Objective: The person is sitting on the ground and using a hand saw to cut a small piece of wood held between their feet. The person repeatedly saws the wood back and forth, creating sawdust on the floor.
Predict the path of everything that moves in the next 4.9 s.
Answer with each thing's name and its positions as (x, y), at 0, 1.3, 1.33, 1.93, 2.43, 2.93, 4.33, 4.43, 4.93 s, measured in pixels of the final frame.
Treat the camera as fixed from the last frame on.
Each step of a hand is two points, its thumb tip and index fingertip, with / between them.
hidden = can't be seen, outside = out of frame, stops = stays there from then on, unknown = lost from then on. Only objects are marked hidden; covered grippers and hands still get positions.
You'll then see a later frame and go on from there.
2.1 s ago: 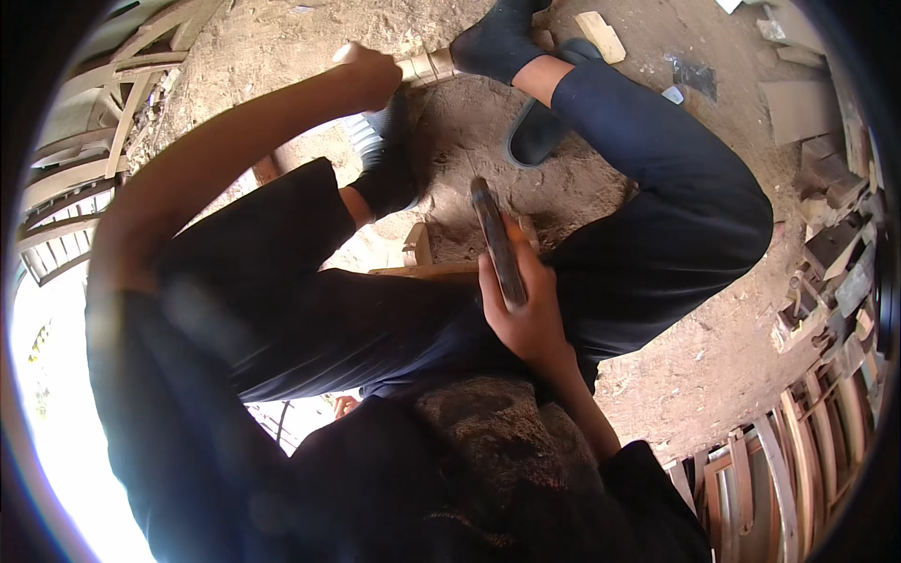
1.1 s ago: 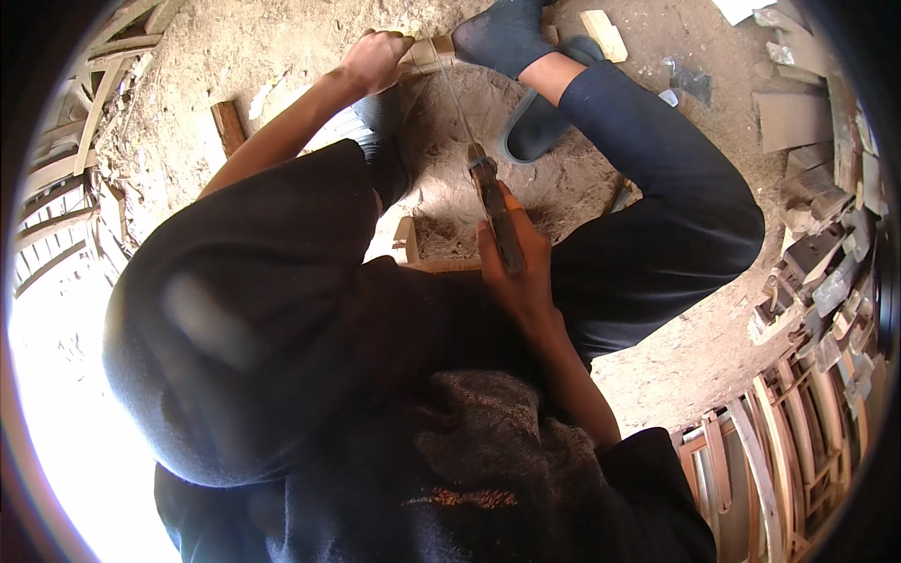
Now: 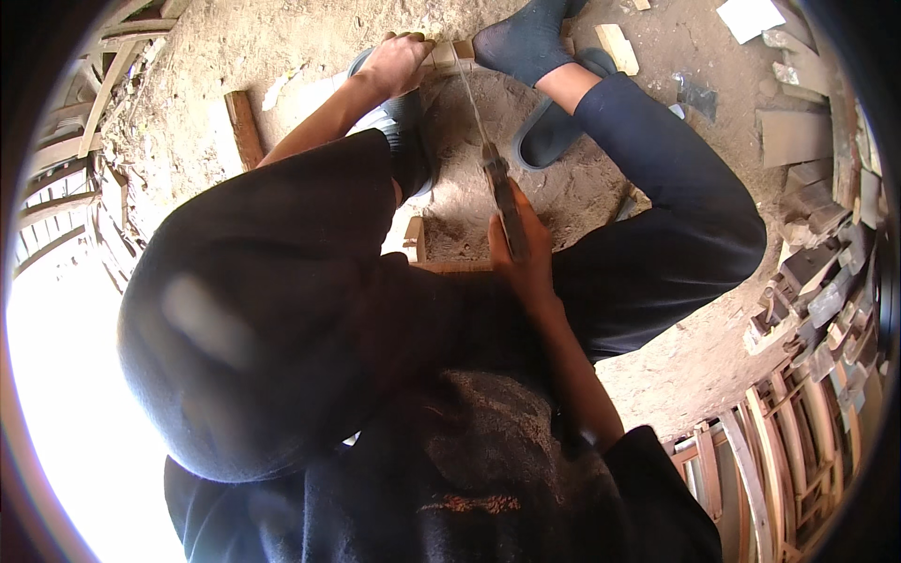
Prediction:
hand saw with dark handle: (491, 155) (522, 242) (531, 261) (529, 219) (534, 248) (517, 205) (544, 251) (529, 231) (528, 230)
left hand: (429, 65)/(432, 39) (442, 61)/(424, 42) stops
right hand: (498, 206)/(508, 169) (519, 294)/(537, 244) (525, 309)/(545, 259) (537, 300)/(551, 254) (537, 311)/(556, 262) (520, 278)/(535, 235) (536, 308)/(555, 262) (534, 304)/(552, 259) (528, 282)/(540, 241)

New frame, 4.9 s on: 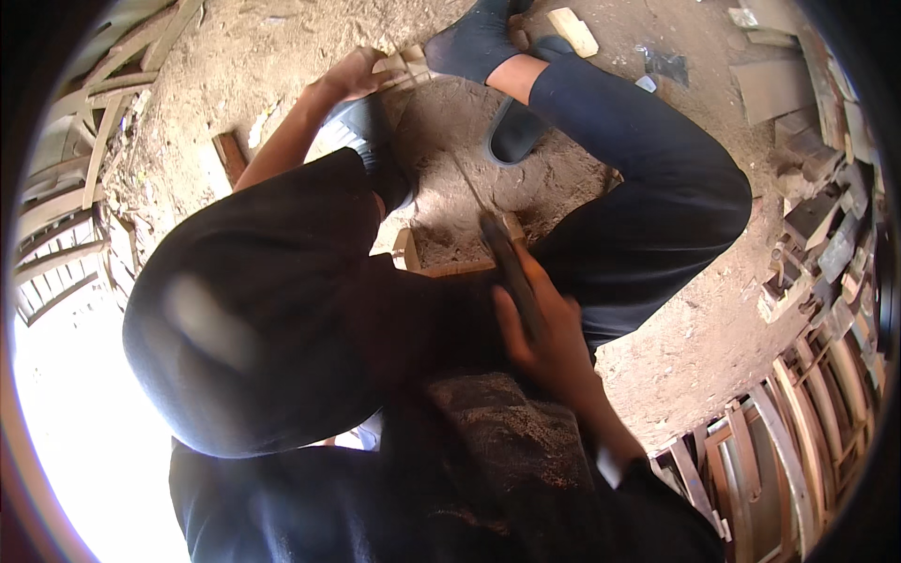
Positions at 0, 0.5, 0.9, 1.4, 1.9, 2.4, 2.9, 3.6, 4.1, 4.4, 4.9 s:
hand saw with dark handle: (490, 225) (476, 198) (472, 178) (489, 181) (500, 227) (478, 196) (516, 242) (515, 245) (475, 193) (482, 213) (469, 181)
right hand: (496, 276)/(505, 234) (497, 278)/(507, 235) (498, 267)/(510, 225) (509, 241)/(515, 207) (520, 280)/(531, 230) (509, 279)/(512, 220) (524, 291)/(530, 237) (526, 296)/(535, 244) (501, 268)/(506, 215) (501, 269)/(511, 220) (491, 250)/(498, 197)

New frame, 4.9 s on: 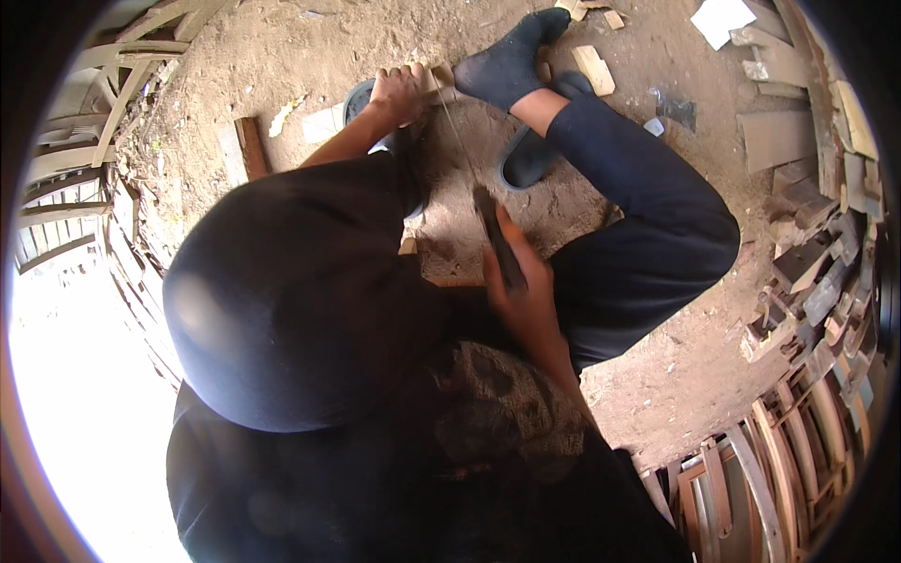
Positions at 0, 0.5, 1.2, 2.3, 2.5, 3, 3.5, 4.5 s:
hand saw with dark handle: (483, 198) (491, 217) (470, 171) (454, 79) (452, 145) (443, 84) (456, 137) (445, 87)
right hand: (494, 265)/(508, 217) (488, 262)/(501, 217) (465, 206)/(482, 166) (445, 124)/(455, 103) (452, 161)/(458, 146) (448, 131)/(456, 112) (457, 165)/(462, 149) (447, 134)/(454, 118)

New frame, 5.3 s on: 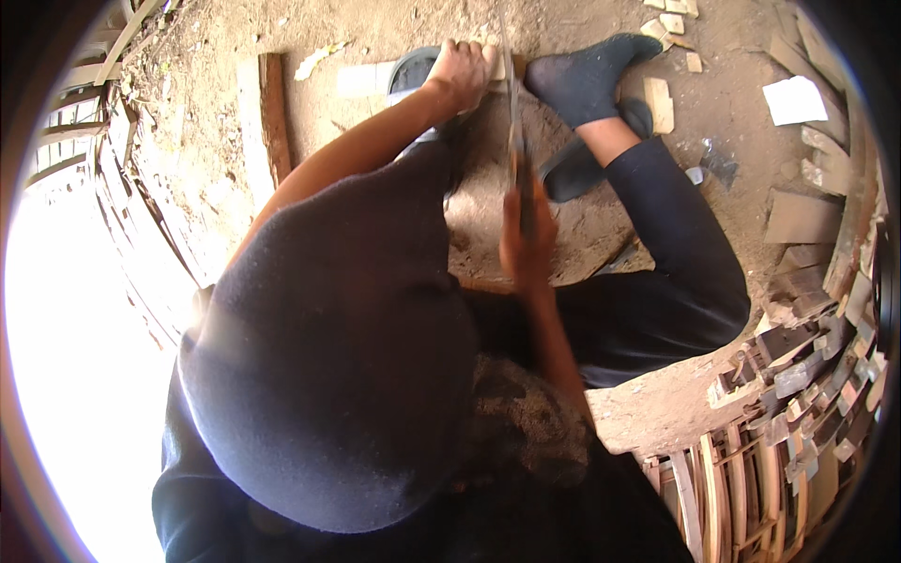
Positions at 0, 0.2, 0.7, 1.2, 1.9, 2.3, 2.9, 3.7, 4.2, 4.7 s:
hand saw with dark handle: (518, 146) (521, 115) (527, 168) (540, 274) (544, 265) (556, 256) (549, 261) (536, 265) (551, 310) (532, 243)
right hand: (509, 182)/(518, 159) (510, 170)/(518, 149) (519, 220)/(528, 191) (532, 324)/(552, 289) (533, 332)/(554, 296) (535, 336)/(585, 272) (538, 337)/(558, 299) (532, 341)/(552, 303) (536, 362)/(560, 327) (524, 318)/(541, 283)

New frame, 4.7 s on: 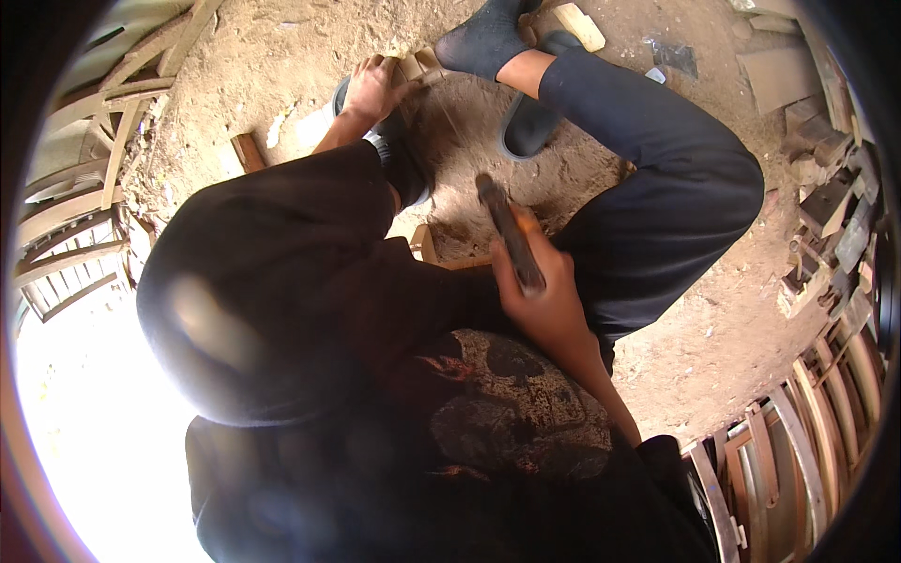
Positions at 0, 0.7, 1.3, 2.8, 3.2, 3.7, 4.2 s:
hand saw with dark handle: (487, 187) (492, 198) (509, 193) (500, 210) (521, 239) (519, 227) (519, 254)
right hand: (510, 262)/(516, 224) (506, 261)/(517, 222) (527, 266)/(535, 227) (513, 279)/(522, 236) (528, 297)/(538, 251) (530, 299)/(546, 245) (526, 314)/(545, 259)

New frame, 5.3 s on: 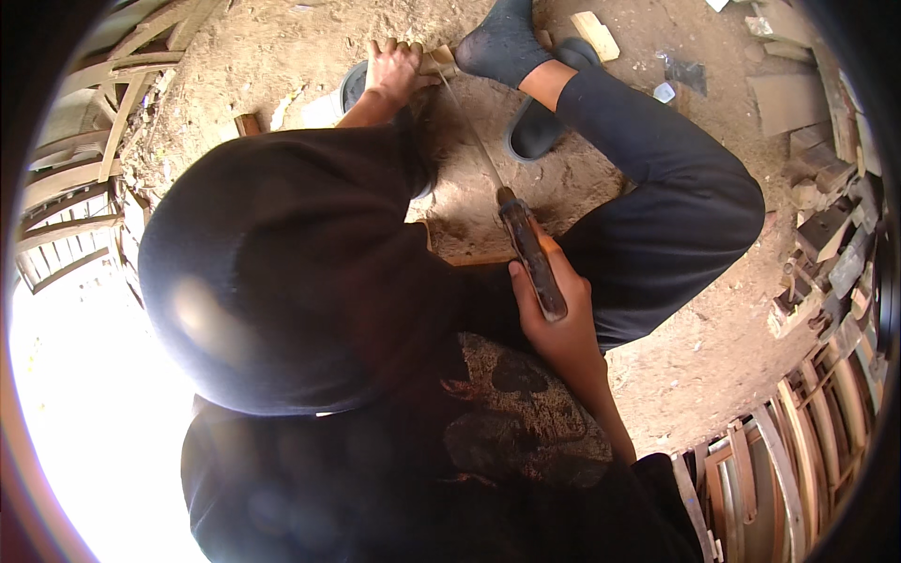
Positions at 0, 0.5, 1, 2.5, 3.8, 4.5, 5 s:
hand saw with dark handle: (507, 200) (526, 243) (507, 219) (521, 209) (515, 188) (519, 194) (539, 241)
left hand: (441, 82)/(412, 50) (438, 82)/(403, 51) (429, 79)/(414, 60) (420, 80)/(405, 61) stops
right hand: (521, 282)/(537, 233) (534, 306)/(547, 259) (519, 293)/(536, 244) (525, 283)/(539, 239) (533, 269)/(542, 230) (536, 275)/(547, 232) (540, 295)/(555, 249)

